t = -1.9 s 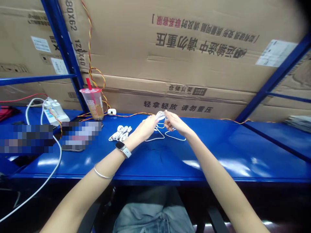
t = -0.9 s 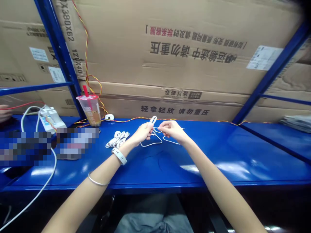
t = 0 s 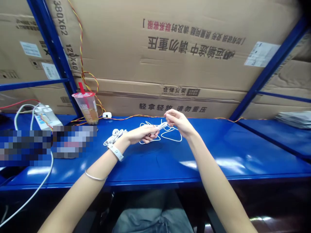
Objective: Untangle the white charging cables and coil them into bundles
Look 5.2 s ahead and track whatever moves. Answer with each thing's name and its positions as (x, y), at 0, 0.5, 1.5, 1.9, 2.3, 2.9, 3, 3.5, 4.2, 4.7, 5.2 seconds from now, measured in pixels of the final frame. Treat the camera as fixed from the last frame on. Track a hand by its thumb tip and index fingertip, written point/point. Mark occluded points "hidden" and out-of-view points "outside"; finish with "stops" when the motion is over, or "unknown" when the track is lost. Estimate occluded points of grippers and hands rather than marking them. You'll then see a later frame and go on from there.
white charging cable: (161, 126) (159, 121) (152, 118) (151, 122) (154, 124) (152, 131) (152, 131) (156, 130) (160, 124) (157, 128) (160, 129)
left hand: (161, 128)/(156, 136) (160, 125)/(157, 131) (152, 120)/(151, 125) (152, 123)/(150, 128) (158, 123)/(154, 129) (159, 129)/(153, 135) (160, 130)/(154, 136) (158, 132)/(159, 133) (159, 126)/(160, 130) (158, 130)/(156, 128) (159, 130)/(155, 130)
right hand: (164, 118)/(163, 118) (160, 123)/(158, 125) (156, 125)/(155, 128) (159, 122)/(158, 124) (157, 125)/(155, 126) (156, 127)/(156, 129) (156, 127)/(157, 129) (156, 128)/(158, 129) (158, 126)/(157, 122) (156, 128)/(157, 129) (157, 127)/(161, 133)

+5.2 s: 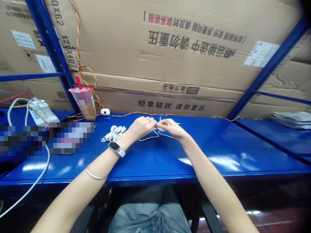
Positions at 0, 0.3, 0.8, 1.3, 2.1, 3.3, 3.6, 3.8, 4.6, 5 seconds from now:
white charging cable: (158, 126) (160, 127) (161, 127) (135, 122) hidden hidden hidden hidden hidden hidden
white charging cable: (155, 137) (155, 137) (155, 137) (155, 137) (155, 137) (156, 135) (154, 131) (151, 128) (143, 129) (139, 123)
left hand: (157, 127)/(154, 127) (158, 127)/(154, 125) (158, 127)/(154, 126) (138, 121)/(134, 126) (136, 131)/(134, 129) (140, 123)/(141, 124) (144, 111)/(144, 112) (145, 107)/(144, 110) (134, 106)/(136, 107) (134, 102)/(134, 106)
right hand: (156, 124)/(159, 130) (156, 124)/(162, 129) (157, 121)/(161, 127) (163, 113)/(160, 123) (162, 126)/(162, 127) (170, 125)/(168, 123) (159, 121)/(157, 117) (152, 123)/(151, 126) (143, 133)/(147, 133) (157, 126)/(156, 128)

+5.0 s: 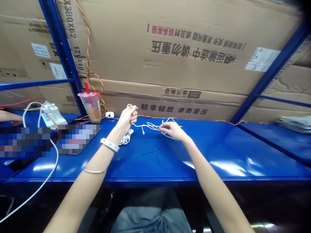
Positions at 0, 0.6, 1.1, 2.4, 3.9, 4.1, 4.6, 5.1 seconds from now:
white charging cable: (143, 126) (153, 123) (140, 119) (149, 125) (144, 116) (141, 116) (125, 110) (130, 112)
left hand: (138, 106)/(138, 110) (155, 115)/(156, 119) (125, 97)/(127, 107) (153, 113)/(152, 118) (145, 105)/(146, 111) (140, 102)/(145, 104) (116, 92)/(120, 103) (138, 103)/(134, 109)
right hand: (160, 129)/(159, 131) (153, 127)/(156, 126) (160, 130)/(159, 131) (153, 128)/(155, 126) (147, 107)/(149, 108) (140, 108)/(143, 108) (141, 125)/(143, 123) (140, 127)/(137, 131)

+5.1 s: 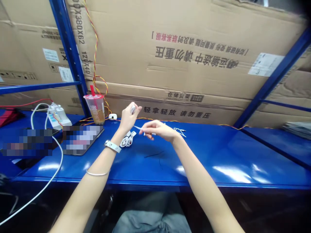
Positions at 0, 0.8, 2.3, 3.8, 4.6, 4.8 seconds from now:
white charging cable: (134, 115) (144, 130) (147, 130) (155, 124) (157, 122) (154, 116)
left hand: (142, 106)/(137, 112) (155, 131)/(154, 130) (157, 131)/(158, 131) (160, 125)/(157, 131) (159, 126)/(159, 125) (155, 121)/(155, 124)
right hand: (143, 130)/(140, 134) (151, 124)/(146, 118) (152, 123)/(152, 123) (156, 116)/(158, 121) (154, 115)/(158, 118) (160, 117)/(160, 119)

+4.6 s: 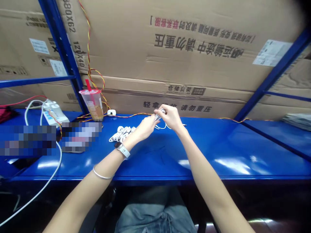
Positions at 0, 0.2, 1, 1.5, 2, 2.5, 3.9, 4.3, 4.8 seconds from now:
white charging cable: (157, 117) (154, 110) (147, 111) (154, 120) (159, 122) (167, 128) (161, 123) (162, 125) (160, 127)
black twist tie: hidden hidden (154, 151) (161, 127) (161, 127) hidden hidden hidden (161, 127)
left hand: (160, 121)/(160, 120) (156, 116)/(156, 119) (150, 115)/(149, 119) (160, 123)/(155, 126) (164, 122)/(160, 129) (169, 132)/(162, 139) (161, 128)/(159, 125) (160, 128)/(158, 127) (164, 130)/(164, 131)
right hand: (154, 110)/(158, 113) (161, 112)/(161, 114) (165, 146)/(166, 146) (162, 125)/(163, 129) (162, 126)/(163, 129) (164, 125)/(160, 123) (162, 128)/(161, 133) (162, 126)/(164, 133) (162, 126)/(161, 124)

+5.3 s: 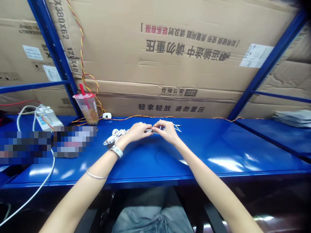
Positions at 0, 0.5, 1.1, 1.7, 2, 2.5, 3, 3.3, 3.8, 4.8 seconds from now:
white charging cable: (153, 129) (158, 127) (153, 121) (144, 115) (154, 122) (155, 124) (154, 126) (155, 128) (133, 128) hidden
black twist tie: (152, 129) (156, 126) (153, 120) hidden hidden hidden hidden hidden hidden hidden
left hand: (152, 133)/(152, 133) (156, 129)/(154, 125) (153, 123)/(153, 120) (146, 114)/(147, 120) (156, 121)/(155, 127) (157, 125)/(154, 128) (157, 127)/(153, 131) (158, 129)/(155, 132) (137, 130)/(132, 132) (150, 121)/(141, 124)
right hand: (153, 128)/(153, 130) (155, 124)/(157, 125) (155, 120)/(155, 125) (155, 121)/(153, 120) (155, 122)/(157, 124) (155, 126)/(154, 122) (155, 127)/(155, 123) (156, 128)/(155, 125) (157, 123)/(156, 121) (175, 121)/(178, 120)

